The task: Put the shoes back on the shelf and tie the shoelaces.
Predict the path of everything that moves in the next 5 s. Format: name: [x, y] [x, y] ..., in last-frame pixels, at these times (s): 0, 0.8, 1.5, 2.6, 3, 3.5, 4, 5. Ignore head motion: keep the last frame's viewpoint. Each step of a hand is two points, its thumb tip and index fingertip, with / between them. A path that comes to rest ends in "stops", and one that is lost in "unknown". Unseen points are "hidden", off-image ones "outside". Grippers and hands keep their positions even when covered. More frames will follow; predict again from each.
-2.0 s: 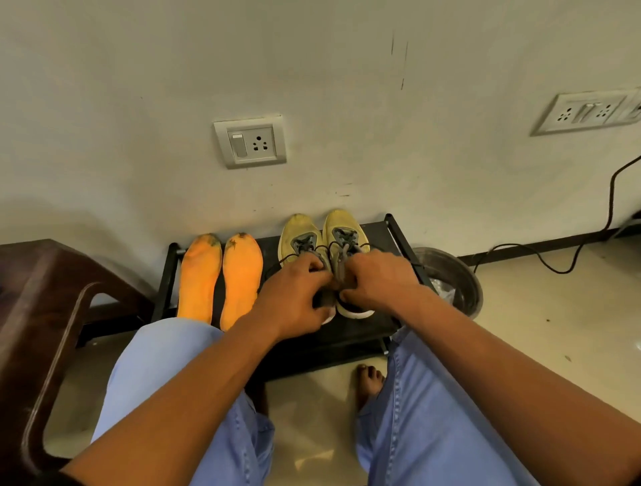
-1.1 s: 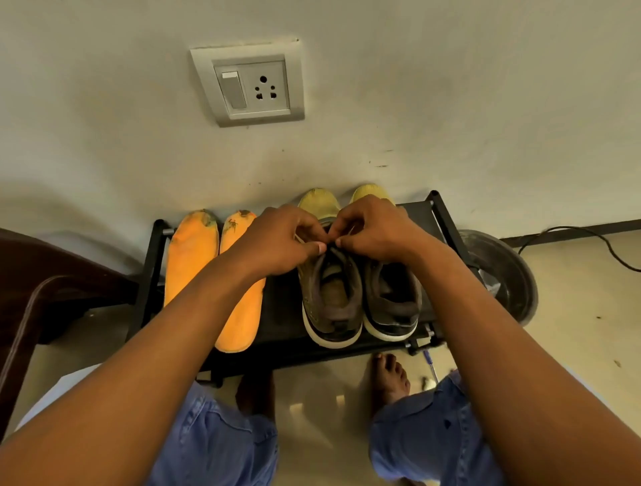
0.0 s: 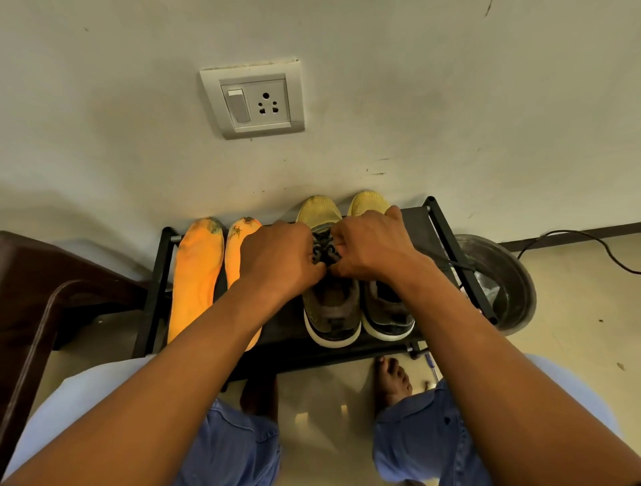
left hand: [321, 262]/[298, 263] [309, 244]/[309, 244] [311, 250]/[317, 247] [303, 259]/[305, 257] [295, 262]/[296, 259] [287, 262]/[288, 259] [305, 264]/[311, 256] [289, 258]/[317, 255]
right hand: [333, 261]/[350, 249] [336, 233]/[340, 232] [331, 250]/[327, 247] [349, 249]/[345, 248] [354, 247]/[351, 246] [359, 243]/[360, 240] [346, 256]/[338, 248] [361, 242]/[334, 249]

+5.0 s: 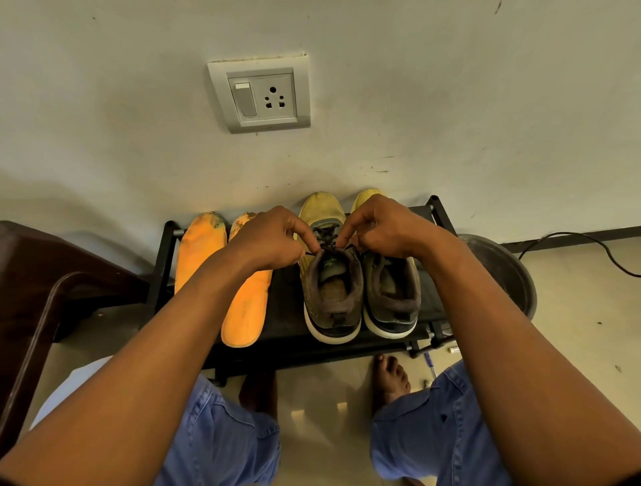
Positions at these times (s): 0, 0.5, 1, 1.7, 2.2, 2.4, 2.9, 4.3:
black shoelace: [327, 241] [328, 241] [329, 235] [317, 224] [326, 222] [327, 219] [329, 221] [331, 228]
left hand: [293, 253]/[321, 251] [302, 256]/[315, 248] [309, 240]/[320, 233] [305, 194]/[310, 176] [313, 193]/[328, 169] [313, 192]/[329, 173] [311, 201]/[321, 188] [327, 222]/[324, 220]
right hand: [365, 239]/[338, 245] [354, 244]/[339, 240] [347, 226]/[335, 224] [325, 213]/[314, 202] [323, 206]/[320, 207] [325, 208]/[318, 202] [327, 203]/[319, 194] [330, 212]/[339, 206]

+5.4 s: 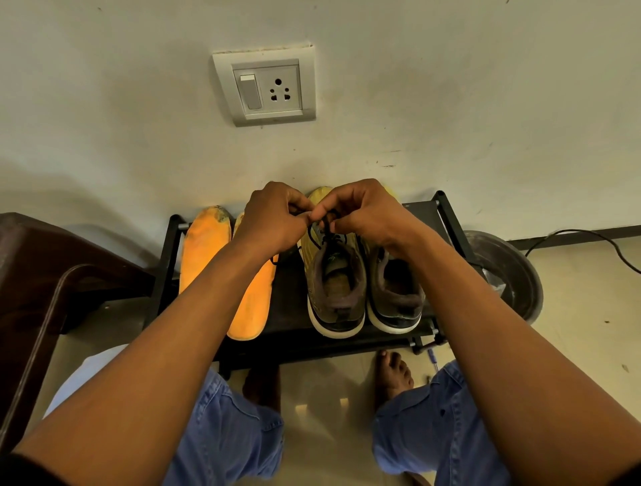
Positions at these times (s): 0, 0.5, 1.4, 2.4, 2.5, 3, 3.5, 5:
black shoelace: [324, 229] [326, 217] [330, 226] [330, 227] [332, 231] [333, 240] [333, 239] [328, 226]
left hand: [312, 212]/[318, 209] [311, 218]/[313, 213] [294, 229]/[297, 227] [298, 222]/[300, 220] [295, 228]/[298, 227] [284, 248]/[285, 244] [313, 247]/[323, 240] [321, 208]/[326, 205]
right hand: [337, 231]/[318, 218] [332, 177]/[340, 191] [427, 180]/[444, 159] [376, 218]/[369, 223] [386, 218]/[381, 221] [414, 216]/[414, 208] [361, 244]/[351, 242] [334, 207]/[331, 211]

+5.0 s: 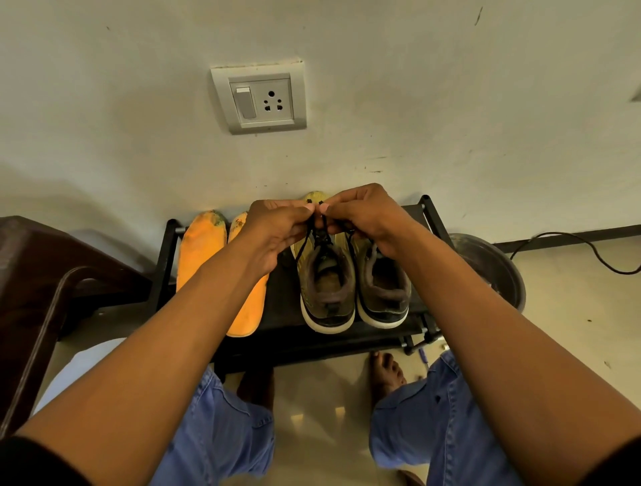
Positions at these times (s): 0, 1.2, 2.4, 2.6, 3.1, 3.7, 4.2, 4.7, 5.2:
left hand: [313, 210]/[317, 207] [316, 226]/[303, 200] [315, 229]/[309, 198] [315, 233]/[300, 202] [318, 227]/[314, 181] [319, 216]/[314, 213] [320, 224]/[313, 220] [318, 230]/[319, 225] [324, 224]/[311, 238]
right hand: [324, 208]/[322, 213] [318, 229]/[320, 198] [319, 229]/[318, 192] [324, 225]/[331, 205] [313, 223]/[324, 226] [322, 227]/[325, 213] [319, 225]/[326, 220] [323, 224]/[323, 216] [326, 226]/[324, 220]

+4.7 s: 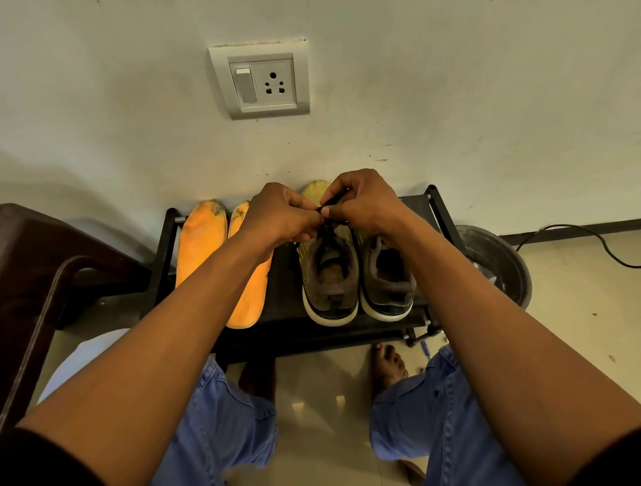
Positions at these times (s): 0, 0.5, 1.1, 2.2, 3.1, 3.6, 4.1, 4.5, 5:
black shoelace: [325, 212] [323, 212] [324, 212] [319, 217] [323, 233] [335, 232] hidden hidden hidden
left hand: [321, 220]/[322, 214] [327, 214]/[314, 228] [326, 223]/[325, 220] [313, 206]/[305, 215] [298, 224]/[287, 225] [325, 207]/[321, 189] [369, 236]/[384, 215] [373, 229]/[372, 230] [377, 212]/[367, 226]
right hand: [326, 214]/[326, 205] [330, 215]/[327, 210] [330, 216]/[328, 209] [333, 218]/[333, 213] [355, 243]/[352, 238] [375, 200]/[367, 191] [409, 233]/[391, 220] [406, 238]/[404, 232] [408, 231]/[413, 231]

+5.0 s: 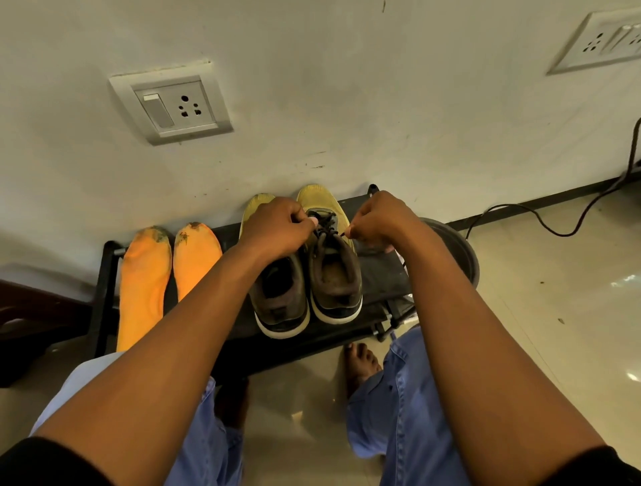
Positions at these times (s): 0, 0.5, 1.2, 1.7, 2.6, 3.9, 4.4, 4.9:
left hand: [315, 219]/[307, 234] [307, 235]/[298, 240] [326, 238]/[332, 229] [318, 229]/[321, 230] [317, 234]/[320, 228] [311, 240]/[315, 239] [304, 237]/[308, 238] [297, 237]/[302, 237]
right hand: [348, 233]/[354, 233] [346, 235]/[345, 236] [339, 234]/[328, 228] [330, 232]/[328, 235] [334, 233]/[328, 232] [346, 241]/[345, 238] [339, 233]/[342, 238] [347, 226]/[344, 235]

